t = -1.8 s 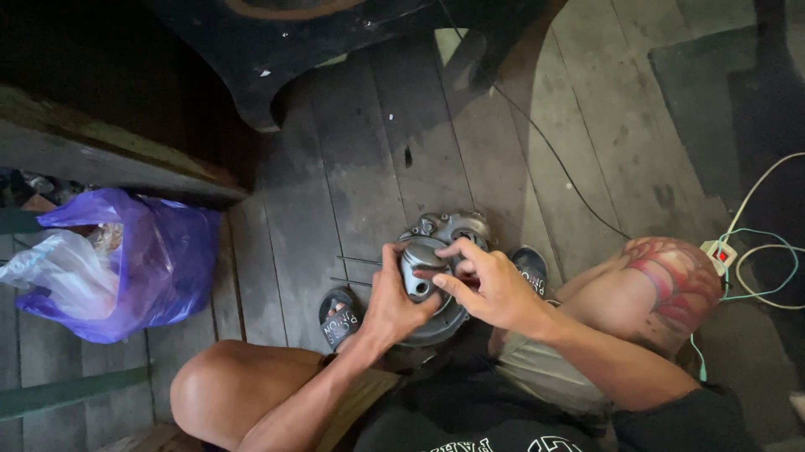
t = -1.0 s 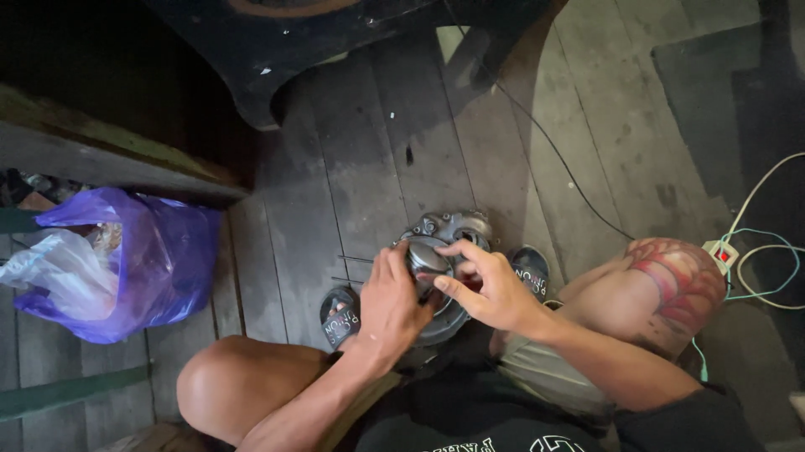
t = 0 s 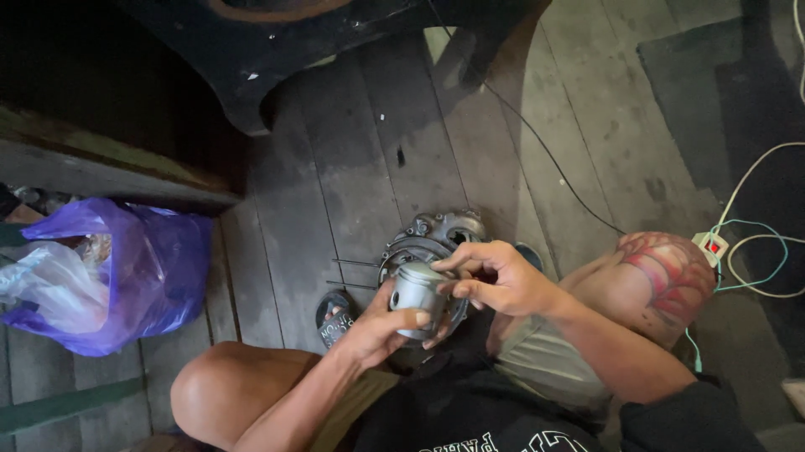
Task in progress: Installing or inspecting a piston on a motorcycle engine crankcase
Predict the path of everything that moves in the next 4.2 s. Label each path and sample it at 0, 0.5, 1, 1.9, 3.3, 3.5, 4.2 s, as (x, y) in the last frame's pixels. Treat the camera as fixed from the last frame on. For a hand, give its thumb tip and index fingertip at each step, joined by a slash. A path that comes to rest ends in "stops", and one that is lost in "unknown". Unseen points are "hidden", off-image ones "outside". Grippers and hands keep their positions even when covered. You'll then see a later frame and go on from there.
silver metal piston: (415, 301) (416, 274) (408, 274) (419, 279) (411, 267) (414, 267) (416, 281)
small dark piece of sandpaper: (447, 285) (428, 279) (426, 266) (437, 284) (439, 264) (437, 267) (441, 273)
left hand: (440, 317)/(429, 277) (435, 309)/(401, 250) (438, 297)/(421, 264) (450, 309)/(415, 248) (442, 292)/(425, 247) (448, 294)/(432, 260) (402, 246)/(426, 252)
right hand: (451, 292)/(437, 272) (431, 287)/(425, 262) (436, 271)/(421, 253) (436, 291)/(418, 263) (445, 272)/(445, 264) (443, 273)/(459, 280) (449, 272)/(473, 292)

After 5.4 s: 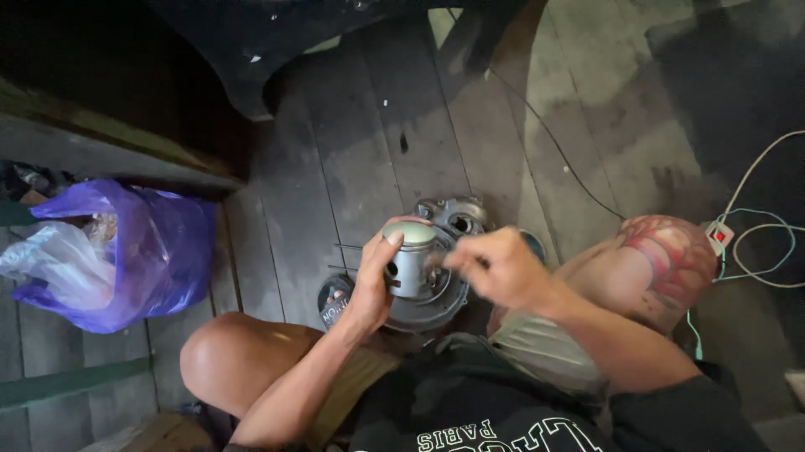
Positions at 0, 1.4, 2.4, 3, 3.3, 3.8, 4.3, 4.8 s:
left hand: (403, 239)/(432, 228) (445, 284)/(424, 231) (437, 295)/(435, 248) (450, 283)/(428, 236) (445, 284)/(435, 237) (445, 289)/(424, 239) (440, 287)/(422, 237) (432, 283)/(415, 226)
right hand: (451, 261)/(454, 269) (441, 263)/(429, 235) (444, 251)/(424, 240) (437, 259)/(436, 240) (446, 257)/(440, 235) (435, 259)/(433, 240) stops

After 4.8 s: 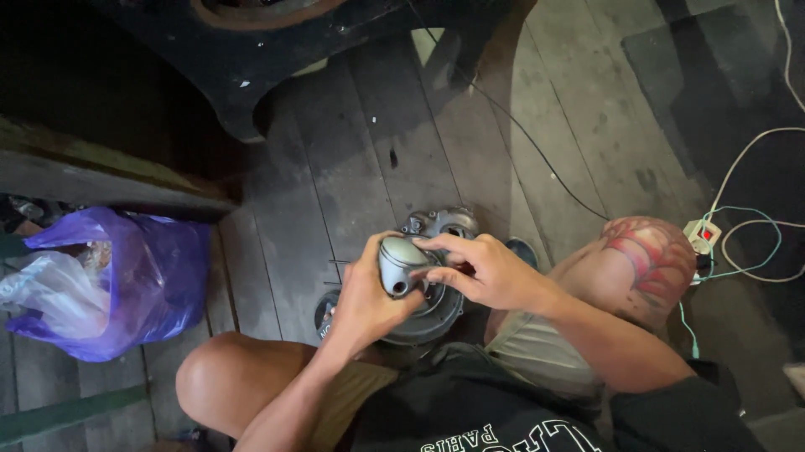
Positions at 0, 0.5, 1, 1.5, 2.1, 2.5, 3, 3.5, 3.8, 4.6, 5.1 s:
silver metal piston: (400, 266) (390, 260) (410, 271) (413, 273) (407, 275) (407, 280) (405, 280) (401, 287) (393, 290) (403, 282) (409, 279)
small dark piece of sandpaper: (423, 271) (422, 264) (418, 269) (436, 259) (429, 254) (419, 288) (419, 295) (421, 279) (415, 272) (417, 271) (423, 261)
left hand: (422, 295)/(403, 240) (420, 280)/(392, 230) (434, 300)/(408, 249) (445, 295)/(427, 259) (411, 259)/(406, 256) (390, 265)/(413, 268) (388, 281)/(406, 265) (388, 291)/(407, 276) (383, 293)/(405, 278) (402, 280)/(400, 274) (403, 282)/(401, 278)
right hand: (429, 274)/(418, 250) (430, 271)/(419, 240) (424, 275)/(416, 249) (449, 263)/(435, 226) (437, 257)/(451, 258) (425, 287)/(437, 286) (427, 301)/(420, 285) (432, 287)/(431, 274) (424, 282)/(421, 266) (427, 281)/(423, 269) (434, 269)/(439, 257)

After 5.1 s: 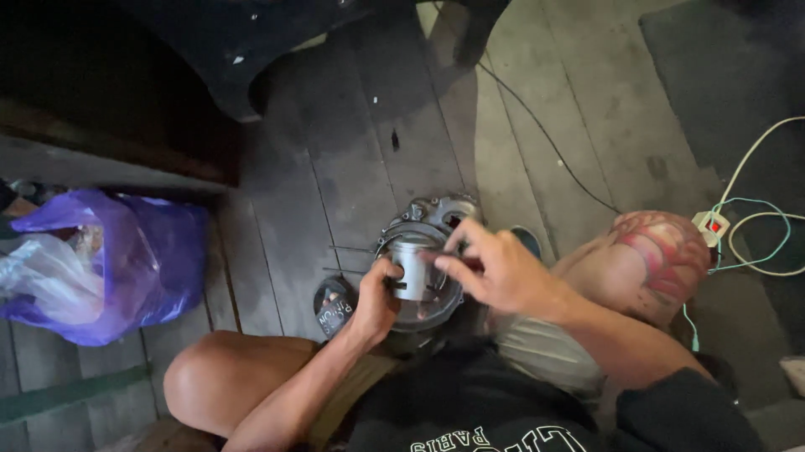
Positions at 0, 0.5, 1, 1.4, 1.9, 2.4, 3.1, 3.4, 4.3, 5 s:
silver metal piston: (414, 272) (410, 280) (412, 280) (411, 276) (409, 271) (409, 274) (403, 258) (409, 275) (418, 279) (413, 298)
small dark piece of sandpaper: (430, 256) (416, 286) (416, 294) (415, 288) (408, 297) (425, 260) (415, 239) (421, 251) (429, 268) (421, 301)
left hand: (408, 275)/(406, 271) (393, 253)/(420, 258) (402, 243)/(411, 252) (398, 240)/(404, 246) (392, 234)/(395, 241) (400, 230)/(407, 227) (386, 227)/(411, 242) (403, 247)/(414, 251) (444, 287)/(432, 268) (394, 265)/(423, 277)
right hand: (441, 265)/(447, 252) (423, 290)/(432, 283) (424, 300)/(432, 294) (426, 296)/(433, 287) (419, 301)/(427, 291) (427, 269)/(433, 265) (423, 242)/(430, 238) (430, 251)/(442, 249) (439, 273)/(453, 267) (427, 306)/(437, 305)

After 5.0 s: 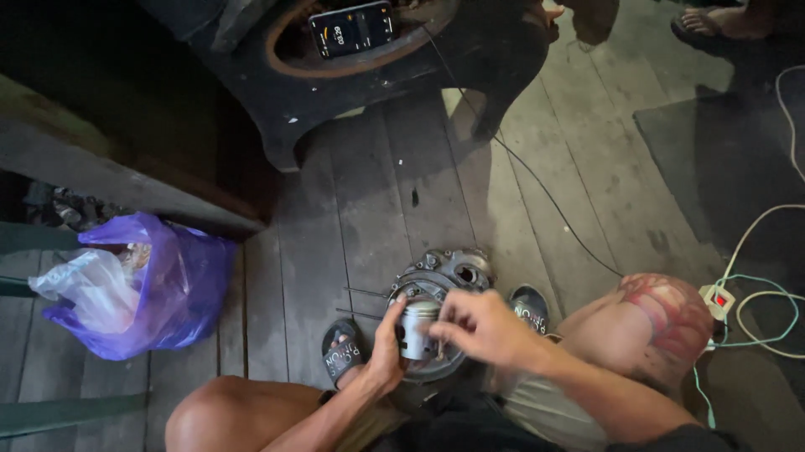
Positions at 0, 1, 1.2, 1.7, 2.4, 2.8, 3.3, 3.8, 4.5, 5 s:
silver metal piston: (419, 330) (412, 313) (414, 312) (421, 312) (418, 316) (421, 298) (420, 296) (423, 303) (421, 299) (415, 294)
small dark piece of sandpaper: (426, 328) (415, 322) (428, 293) (421, 310) (420, 328) (449, 274) (437, 308) (437, 291) (426, 311) (425, 300)
left hand: (403, 297)/(430, 311) (393, 282)/(421, 290) (395, 281)/(424, 283) (440, 318)/(433, 303) (398, 287)/(428, 296) (447, 316)/(431, 275) (439, 316)/(424, 274) (444, 325)/(430, 281) (440, 323)/(426, 281) (438, 314)/(418, 272)
right hand: (432, 333)/(441, 333) (422, 326)/(437, 328) (436, 296)/(455, 298) (430, 313)/(448, 315) (427, 327)/(450, 329) (462, 279)/(467, 275) (451, 308)/(459, 307) (449, 295)/(460, 289) (433, 321)/(438, 309) (435, 310)/(434, 300)

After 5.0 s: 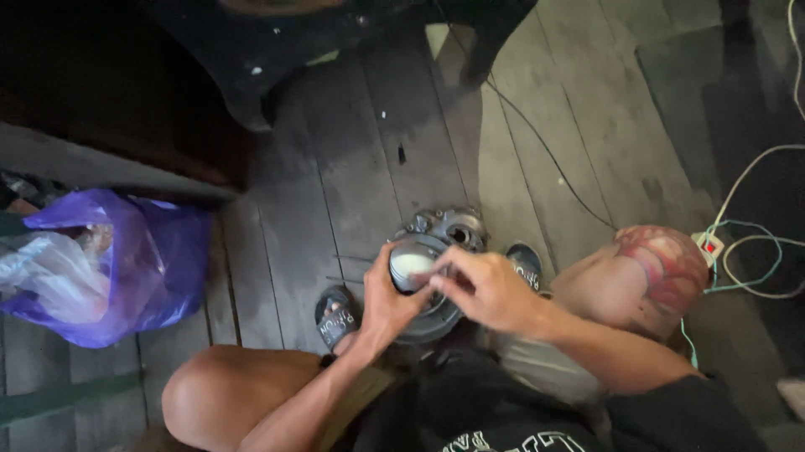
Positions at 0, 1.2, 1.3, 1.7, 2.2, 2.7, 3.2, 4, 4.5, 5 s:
silver metal piston: (411, 267) (412, 268) (413, 268) (413, 268) (412, 273) (406, 270) (410, 273) (411, 273) (396, 263) (383, 255)
small dark piece of sandpaper: (424, 276) (425, 265) (428, 256) (430, 249) (429, 257) (430, 258) (425, 270) (429, 270) (632, 144) (564, 93)
left hand: (437, 287)/(413, 244) (438, 288)/(416, 248) (439, 287)/(416, 248) (438, 286)/(416, 247) (438, 291)/(415, 252) (439, 287)/(414, 249) (444, 289)/(420, 252) (440, 291)/(417, 251) (427, 272)/(406, 243) (417, 261)/(393, 232)
right hand: (435, 286)/(434, 276) (437, 272)/(439, 262) (441, 261)/(442, 254) (442, 257)/(444, 249) (441, 264)/(445, 255) (443, 269)/(446, 261) (441, 274)/(445, 266) (443, 273)/(443, 270) (644, 151)/(642, 156) (577, 91)/(570, 118)

